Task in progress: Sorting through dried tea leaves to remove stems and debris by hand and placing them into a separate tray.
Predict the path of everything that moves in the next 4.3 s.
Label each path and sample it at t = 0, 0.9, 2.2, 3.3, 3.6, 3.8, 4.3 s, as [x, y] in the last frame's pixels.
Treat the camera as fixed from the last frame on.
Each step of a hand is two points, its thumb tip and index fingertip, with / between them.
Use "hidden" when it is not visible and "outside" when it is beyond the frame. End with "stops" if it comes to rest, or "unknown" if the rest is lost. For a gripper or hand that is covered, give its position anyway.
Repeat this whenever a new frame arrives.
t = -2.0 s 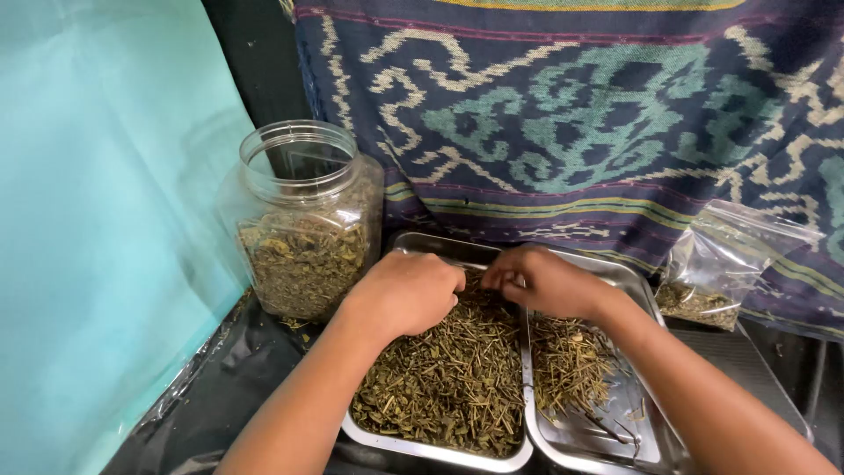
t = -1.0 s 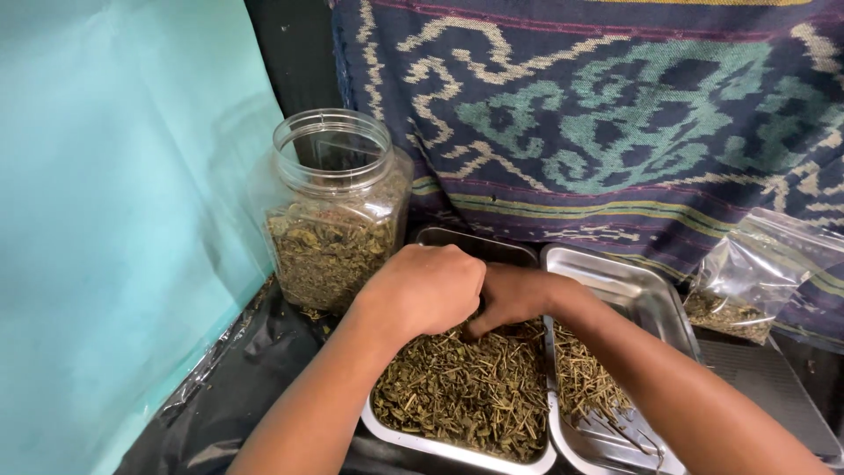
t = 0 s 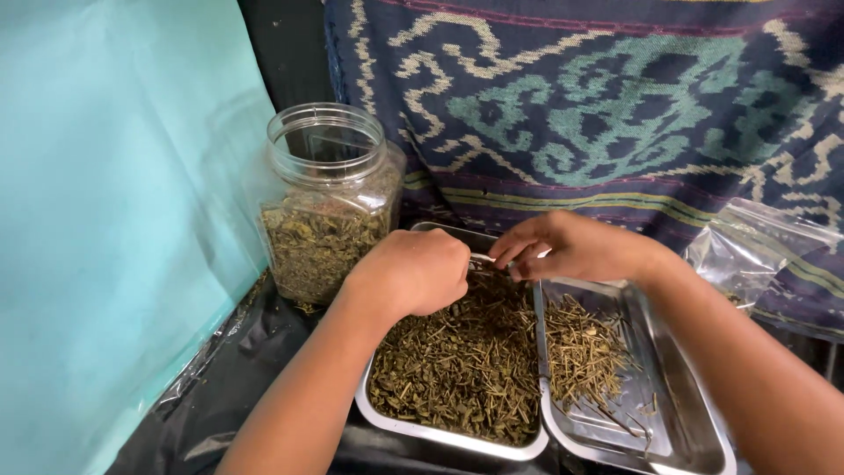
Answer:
small bunch of tea stems: hidden hidden hidden hidden [480, 293] [504, 293] [543, 320]
left hand: [465, 270]/[437, 300] [488, 283]/[464, 298] [522, 281]/[508, 289] [457, 259]/[426, 293] [466, 281]/[439, 296] [482, 299]/[460, 292] [473, 308]/[449, 299]
right hand: [516, 278]/[488, 252] [503, 292]/[490, 279] [560, 299]/[563, 295] [446, 315]/[457, 305] [488, 289]/[478, 287] [515, 287]/[504, 289] [519, 328]/[507, 314]

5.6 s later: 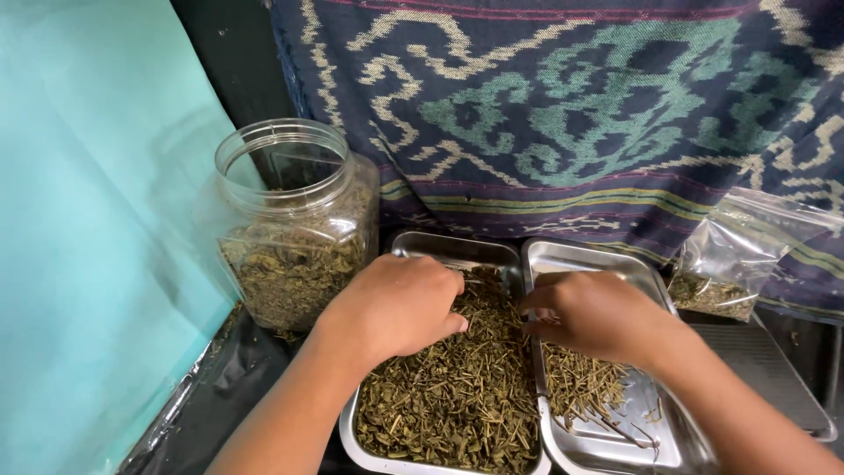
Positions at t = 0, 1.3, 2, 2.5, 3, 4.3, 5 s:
small bunch of tea stems: [538, 317] [504, 298] [568, 315] [547, 322] [557, 338] [547, 363] [555, 355]
left hand: [458, 318]/[437, 309] [478, 302]/[452, 328] [465, 319]/[435, 316] [461, 310]/[436, 311] [459, 315]/[432, 316] [464, 321]/[444, 308] [465, 320]/[447, 307]
right hand: [532, 335]/[537, 325] [501, 302]/[493, 303] [560, 337]/[534, 322] [532, 336]/[519, 323] [546, 350]/[571, 336] [528, 387]/[524, 354] [544, 373]/[533, 365]

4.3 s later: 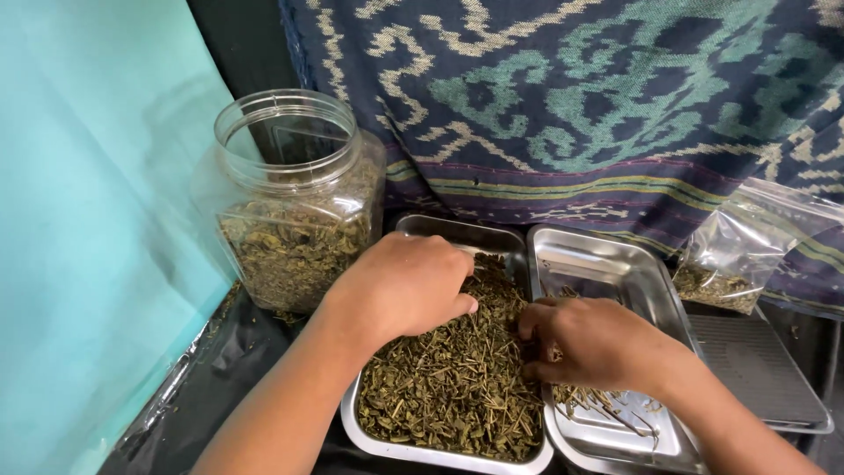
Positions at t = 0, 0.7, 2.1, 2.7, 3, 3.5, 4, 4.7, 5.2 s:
small bunch of tea stems: [551, 351] [560, 343] [556, 331] [558, 323] hidden hidden hidden hidden hidden
right hand: [531, 374]/[528, 342] [547, 361]/[536, 353] [541, 352]/[534, 335] [540, 345]/[526, 308] [533, 329]/[529, 325] [503, 384]/[497, 293] [490, 355]/[478, 289] [495, 357]/[464, 296] [484, 305]/[465, 262]

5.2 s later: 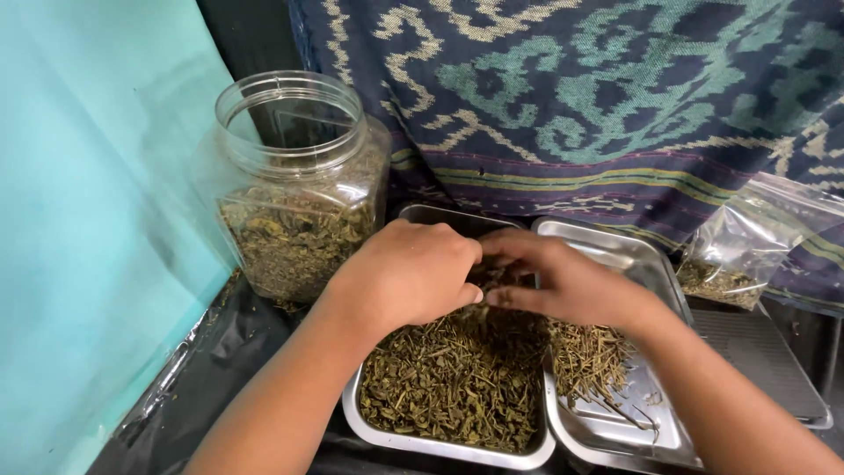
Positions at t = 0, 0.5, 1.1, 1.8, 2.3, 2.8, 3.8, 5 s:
small bunch of tea stems: hidden [575, 314] [578, 315] [579, 338] [564, 305] [556, 305] [592, 331] hidden
left hand: [478, 285]/[455, 275] [471, 293]/[454, 275] [469, 290]/[459, 264] [471, 289]/[465, 260] [469, 285]/[465, 258] [471, 286]/[462, 259] [503, 306]/[493, 301] [477, 320]/[458, 303]
right hand: [489, 298]/[470, 253] [564, 328]/[559, 332] [573, 318]/[577, 329] [574, 362]/[560, 340] [552, 320]/[548, 307] [537, 320]/[536, 310] [570, 346]/[560, 322] [517, 374]/[516, 366]

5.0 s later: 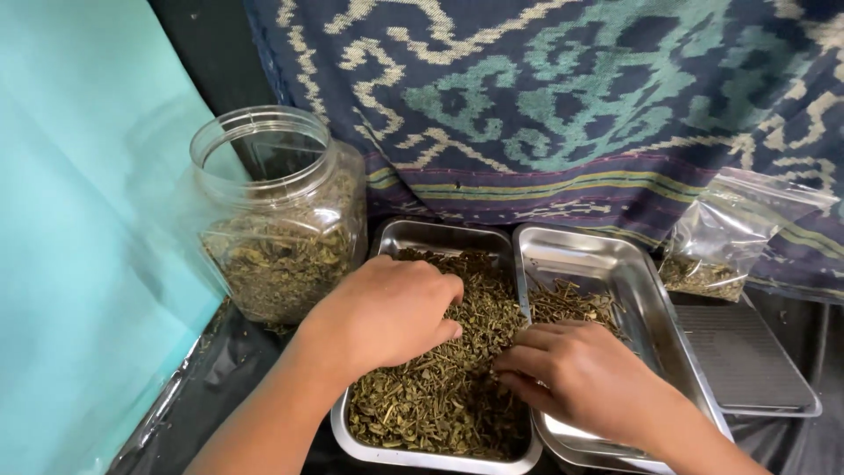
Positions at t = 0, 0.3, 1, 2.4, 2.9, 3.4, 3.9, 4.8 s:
left hand: [456, 331]/[438, 315] [455, 328]/[447, 302] [442, 312]/[440, 294] [432, 300]/[428, 296] [433, 298]/[425, 282] [435, 300]/[431, 278] [437, 303]/[436, 279] [436, 302]/[427, 282]
right hand: [500, 381]/[500, 373] [505, 378]/[515, 370] [483, 368]/[465, 283] [511, 376]/[480, 306] [486, 338]/[468, 311] [522, 339]/[529, 331] [516, 397]/[482, 304] [474, 334]/[448, 307]

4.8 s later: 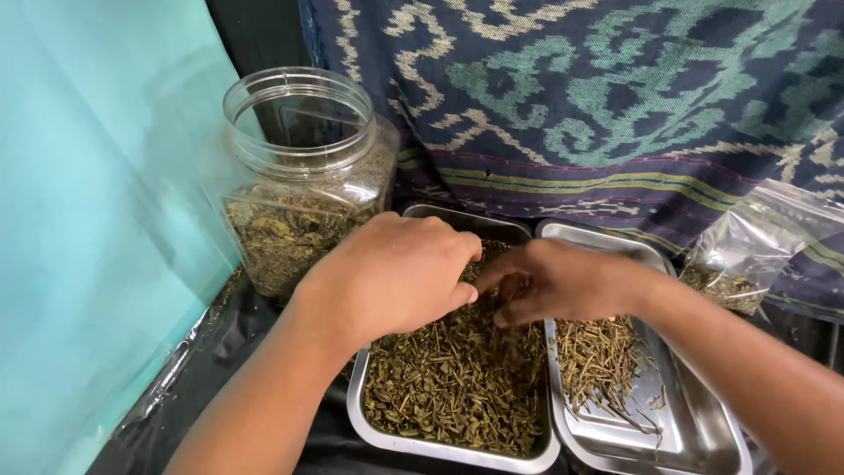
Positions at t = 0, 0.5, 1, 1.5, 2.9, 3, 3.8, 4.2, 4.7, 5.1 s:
thin tea stem: hidden hidden hidden hidden hidden hidden [487, 309] [545, 285] hidden hidden
left hand: [469, 292]/[458, 270] [474, 292]/[459, 280] [468, 288]/[455, 275] [472, 290]/[461, 271] [477, 288]/[459, 279] [478, 288]/[464, 276] [474, 283]/[460, 297] [459, 294]/[433, 301] [433, 305]/[431, 323] [476, 263]/[460, 276]
right hand: [499, 327]/[470, 297] [470, 277]/[479, 275] [468, 269]/[464, 284] [526, 291]/[495, 281] [480, 276]/[488, 272] [489, 272]/[490, 270] [488, 310]/[485, 305] [554, 303]/[543, 304] [542, 287]/[528, 267] [475, 259]/[474, 255]

